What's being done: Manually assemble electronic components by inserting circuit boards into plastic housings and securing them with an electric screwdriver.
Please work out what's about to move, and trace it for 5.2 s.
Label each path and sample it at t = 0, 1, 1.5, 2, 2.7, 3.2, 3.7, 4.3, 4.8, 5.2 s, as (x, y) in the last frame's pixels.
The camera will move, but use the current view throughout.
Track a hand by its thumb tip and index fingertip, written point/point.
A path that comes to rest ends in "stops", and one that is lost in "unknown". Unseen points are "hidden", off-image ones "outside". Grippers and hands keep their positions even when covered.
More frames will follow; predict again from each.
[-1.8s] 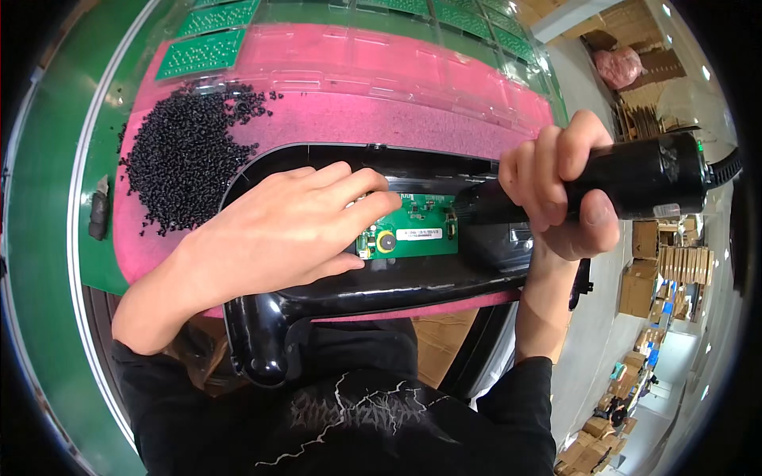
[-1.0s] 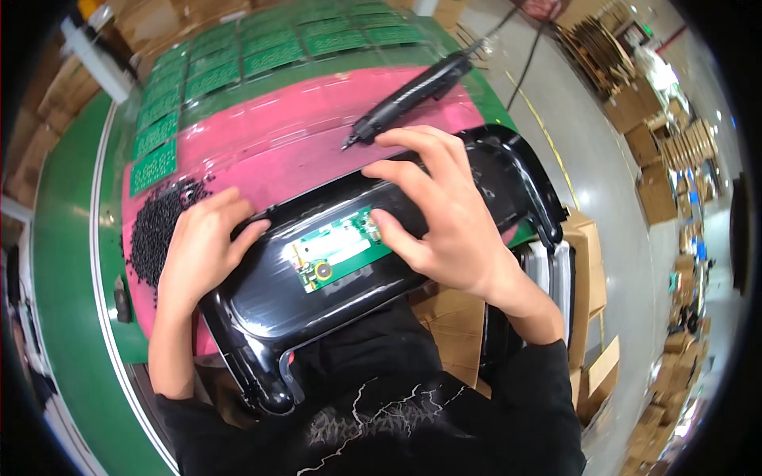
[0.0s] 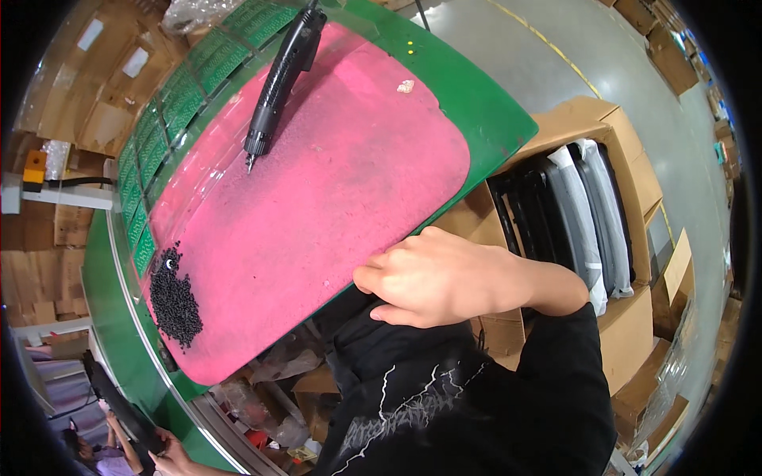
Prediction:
black plastic housing with circuit board: (123, 407) hidden hidden hidden (184, 463) stops
black plastic housing: (538, 220) (538, 220) (545, 246) (593, 227) (346, 217) (284, 234) (303, 225) (319, 232) stops
green circuit board: (195, 87) (195, 87) (195, 87) (195, 87) (195, 87) (195, 87) (175, 110) (201, 255) (256, 305) (230, 263)
left hand: (140, 442)/(138, 431) (521, 328)/(544, 287) (361, 357)/(366, 315) (372, 346)/(376, 336) (242, 359)/(248, 351) (220, 234)/(204, 225) (223, 231)/(212, 229) (215, 286)/(178, 246) (264, 339)/(254, 303) (246, 303)/(226, 249)
right hand: (388, 306)/(389, 278) (490, 309)/(487, 300) (539, 254)/(551, 241) (619, 258)/(626, 250) (482, 198)/(478, 196) (220, 130)/(185, 112) (196, 104)/(155, 90) (259, 207)/(248, 176) (332, 274)/(315, 254) (328, 258)/(289, 201)

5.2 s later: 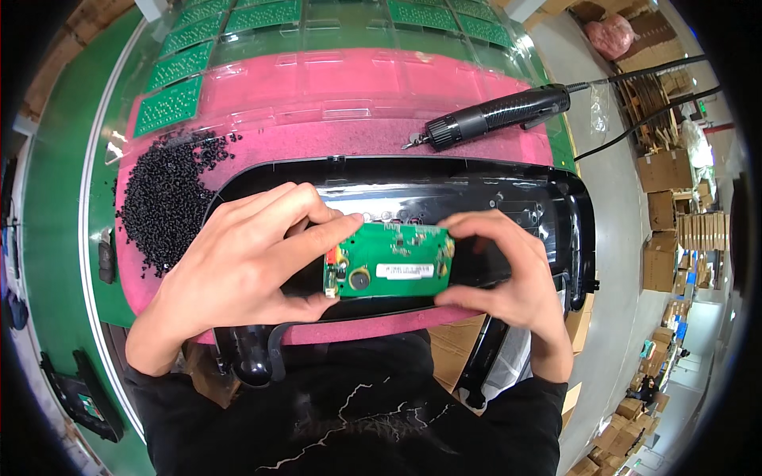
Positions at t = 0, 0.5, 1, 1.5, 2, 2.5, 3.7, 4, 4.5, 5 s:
black electric screwdriver: (497, 117) (497, 117) (497, 117) (497, 117) (497, 117) (502, 72) (500, 252) (514, 262) (520, 266) (527, 279)
black plastic housing: (405, 214) (405, 214) (405, 214) (405, 214) (388, 240) (398, 237) (390, 232) stops
green circuit board: (388, 261) (385, 232) (385, 233) (383, 235) (385, 222) stops
left hand: (314, 287)/(354, 221) (321, 274)/(348, 204) (320, 271)/(348, 203) (324, 270)/(349, 199) (332, 276)/(351, 195) (341, 279)/(349, 184) (315, 258)/(328, 249) (341, 239)/(335, 224) (346, 253)/(343, 235) (338, 253)/(345, 248)
right hand: (443, 297)/(457, 229) (440, 263)/(438, 206) (442, 263)/(438, 206) (445, 259)/(442, 207) (555, 127)/(579, 90) (494, 30)/(485, 30) (649, 265)/(585, 216) (662, 307)/(623, 242) (645, 343)/(620, 269) (649, 355)/(634, 288)

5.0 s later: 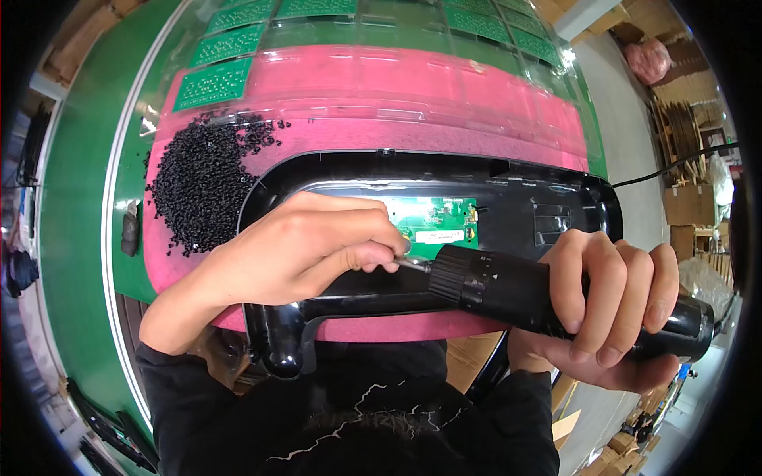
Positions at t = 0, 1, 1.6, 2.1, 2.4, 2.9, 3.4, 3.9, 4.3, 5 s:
black electric screwdriver: (566, 301) (593, 209) (583, 253) (557, 281) (554, 284) (541, 255) (510, 181) (550, 272) (547, 274) (525, 274)
left hand: (382, 254)/(389, 249) (381, 253)/(373, 243) (389, 257)/(381, 242) (391, 262)/(387, 247) (388, 262)/(384, 241) (373, 205)/(348, 206) (368, 221)/(358, 209) (392, 242)/(389, 224) (324, 153)/(328, 126) (276, 133)/(264, 127)
right hand: (659, 385)/(655, 321) (644, 206)/(584, 167) (694, 284)/(665, 235) (659, 354)/(645, 290) (650, 362)/(640, 292) (614, 322)/(579, 233) (501, 193)/(462, 142) (677, 333)/(655, 262) (637, 343)/(588, 240) (499, 358)/(476, 231)

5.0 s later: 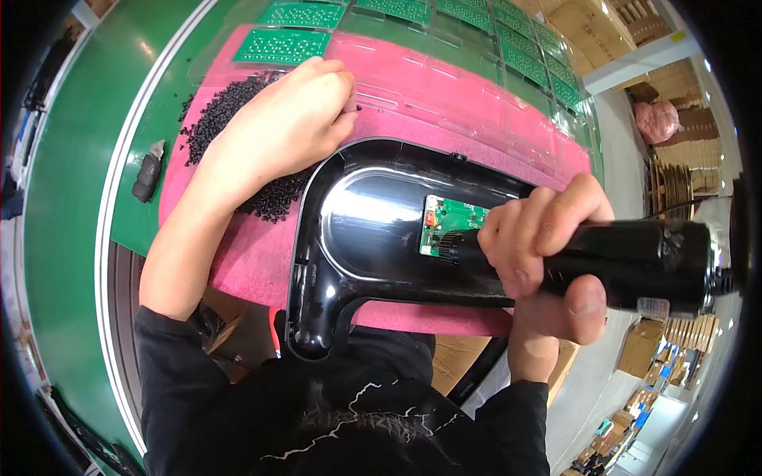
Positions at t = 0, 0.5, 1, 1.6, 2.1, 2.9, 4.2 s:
black electric screwdriver: (583, 259) (573, 276) (586, 290) (608, 274) (609, 269) (560, 170) (560, 170)
black plastic housing: (452, 238) (452, 238) (452, 238) (452, 238) (460, 240) (468, 257) (34, 196)
green circuit board: (458, 228) (458, 228) (458, 228) (458, 228) (458, 228) (454, 253) hidden
left hand: (344, 112)/(334, 103) (427, 225)/(426, 209) (433, 259)/(456, 223) (401, 169)/(426, 141) (399, 171)/(432, 155) (382, 188)/(369, 175) (29, 266)/(36, 234)
right hand: (601, 290)/(559, 225) (624, 332)/(591, 249) (667, 354)/(662, 291) (654, 290)/(624, 242) (641, 295)/(612, 239) (600, 361)/(577, 376) (475, 352)/(465, 362)

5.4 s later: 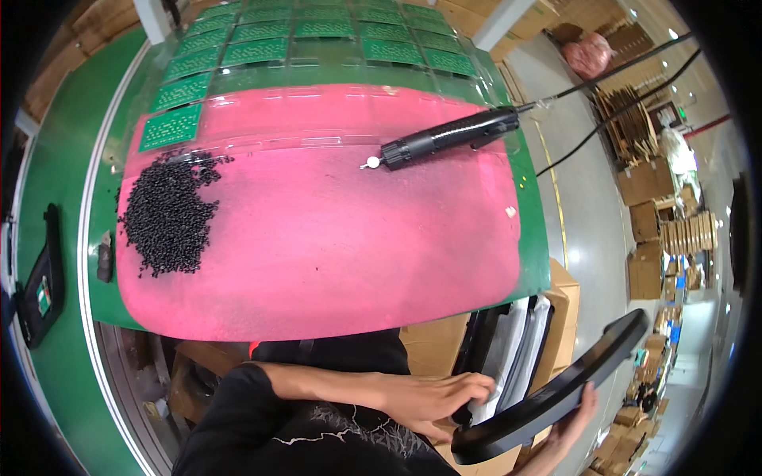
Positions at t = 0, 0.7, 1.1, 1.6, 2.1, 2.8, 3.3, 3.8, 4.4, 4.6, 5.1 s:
black plastic housing: (560, 395) (365, 275) (346, 260) (351, 250) (358, 252) stops
green circuit board: (391, 52) (391, 52) (391, 52) (391, 14) (331, 177) (346, 251) (345, 242) stops
left hand: (445, 422)/(477, 399) (223, 303)/(255, 247) (273, 188)/(245, 151) (283, 192)/(281, 165) (288, 255)/(268, 125) (289, 286)/(298, 226) (292, 278)/(295, 223) (292, 279)/(296, 222) (299, 278)/(297, 222) (299, 277)/(300, 217) (201, 178)/(193, 165)
right hand: (591, 382)/(585, 380) (560, 250)/(561, 255) (425, 77)/(420, 38) (399, 40)/outside (387, 205)/(406, 113) (403, 278)/(406, 226) (402, 263)/(399, 216) (402, 265)/(399, 218) (406, 265)/(403, 216) (408, 264)/(404, 214) (509, 126)/(515, 101)

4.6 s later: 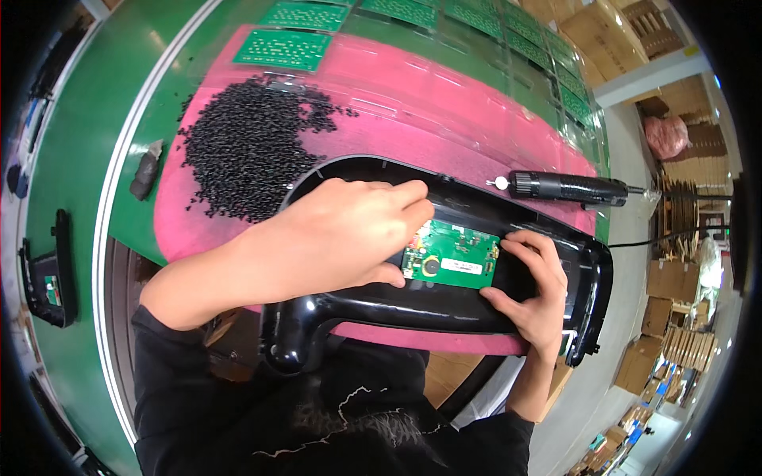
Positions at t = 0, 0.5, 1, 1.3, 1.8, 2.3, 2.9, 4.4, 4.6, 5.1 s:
black electric screwdriver: (567, 188) (567, 188) (594, 159) (587, 218) (605, 272) (612, 256) (591, 282) (605, 279) (605, 276) (610, 259)
left hand: (388, 274)/(416, 212) (307, 120)/(302, 102) (292, 105)/(301, 95) (426, 203)/(440, 186) (433, 194)/(447, 178) (429, 214)/(435, 206) (428, 247)/(424, 226) (415, 285)/(419, 264) (417, 282)/(413, 263) (415, 271)/(405, 258)
right hand: (487, 292)/(507, 245) (613, 198)/(624, 176) (631, 139)/(612, 113) (680, 227)/(661, 186) (676, 317)/(676, 264) (627, 256)/(620, 210) (663, 335)/(662, 289) (646, 293)/(629, 242) (643, 289)/(624, 239) (626, 275)/(596, 221)

